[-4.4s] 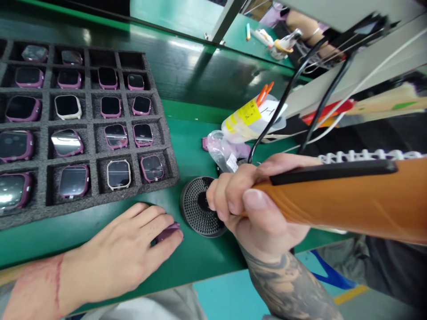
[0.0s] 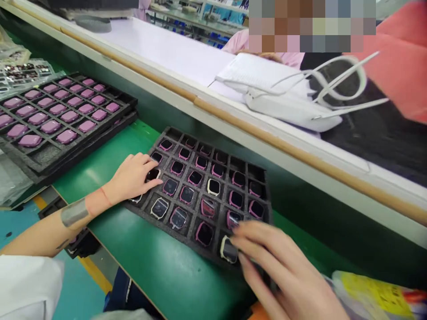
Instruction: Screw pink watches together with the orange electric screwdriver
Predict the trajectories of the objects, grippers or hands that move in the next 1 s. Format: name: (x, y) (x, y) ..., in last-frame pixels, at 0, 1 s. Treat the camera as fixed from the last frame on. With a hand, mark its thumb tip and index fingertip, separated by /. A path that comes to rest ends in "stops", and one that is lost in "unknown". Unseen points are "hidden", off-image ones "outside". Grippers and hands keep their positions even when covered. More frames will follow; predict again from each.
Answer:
foam tray of face-up watches: (197, 191) (184, 196)
left hand: (159, 179)/(158, 167) (162, 154)/(156, 145)

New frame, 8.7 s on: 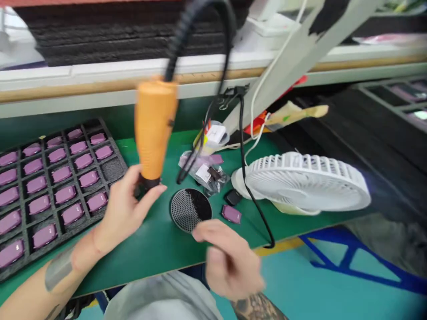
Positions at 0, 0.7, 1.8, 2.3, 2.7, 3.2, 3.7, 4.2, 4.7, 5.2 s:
orange electric screwdriver: (153, 138) (102, 164) (123, 168) (124, 168) (122, 166) (121, 161) (121, 164) (114, 164) (110, 164) (108, 163)
round black perforated screw dish: (191, 210) (178, 219) (161, 205) (158, 211) (156, 209) (157, 209) (163, 208) stops
left hand: (163, 185)/(155, 180) (129, 191)/(128, 195) (135, 199)/(128, 202) (134, 198)/(126, 203) (133, 198)/(125, 202) (133, 197)/(125, 202) (133, 197)/(126, 202) (130, 193)/(130, 195) (131, 195)/(128, 200) (130, 197)/(125, 197)

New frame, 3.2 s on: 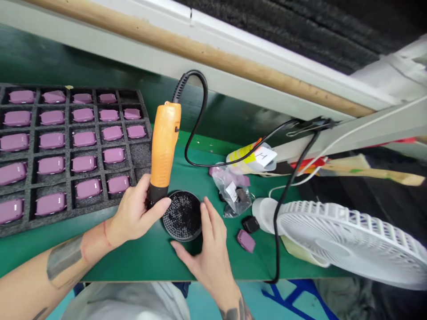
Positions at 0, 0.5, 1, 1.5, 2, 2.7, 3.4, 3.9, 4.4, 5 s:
orange electric screwdriver: (163, 151) (162, 154) (152, 150) (148, 150) stops
right hand: (174, 236)/(196, 204) (175, 230)/(197, 198) (163, 236)/(188, 204) (160, 240)/(181, 208) (161, 235)/(172, 204) (159, 240)/(177, 207) (181, 254)/(191, 224) (172, 247)/(186, 218) (172, 229)/(208, 199) (178, 223)/(199, 196)

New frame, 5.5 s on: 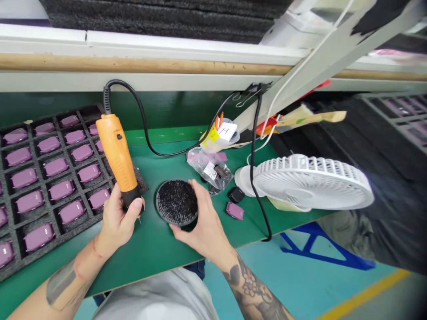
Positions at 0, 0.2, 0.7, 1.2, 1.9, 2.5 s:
orange electric screwdriver: (118, 157) (119, 161) (119, 157) (125, 158) (135, 159) (202, 162)
round black perforated screw dish: (177, 203) (177, 206) (176, 199) (178, 200) (173, 204) (172, 211)
left hand: (141, 195)/(133, 197) (142, 195)/(135, 198) (142, 196)/(133, 198) (143, 195)/(134, 200) (149, 199)/(139, 200) (157, 227)/(160, 229)
right hand: (171, 213)/(185, 181) (171, 210)/(187, 177) (173, 214)/(188, 177) (170, 210)/(187, 176) (168, 214)/(176, 182) (199, 171)/(192, 146)

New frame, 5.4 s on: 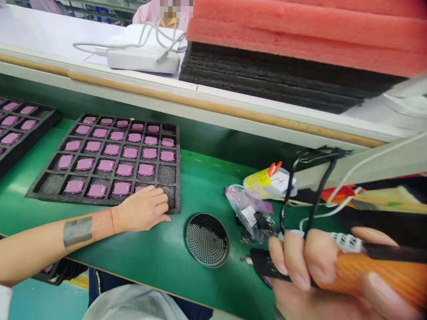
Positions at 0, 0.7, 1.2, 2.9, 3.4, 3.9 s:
orange electric screwdriver: hidden (259, 235) (232, 225) hidden hidden (230, 230)
pink watch: (167, 156) (186, 231) (175, 232) (169, 228) (170, 233) (172, 238)
left hand: (168, 212)/(166, 203) (187, 242)/(186, 238) (173, 250)/(180, 248) (176, 248)/(178, 252) (177, 251)/(174, 255) (175, 262)/(178, 257)

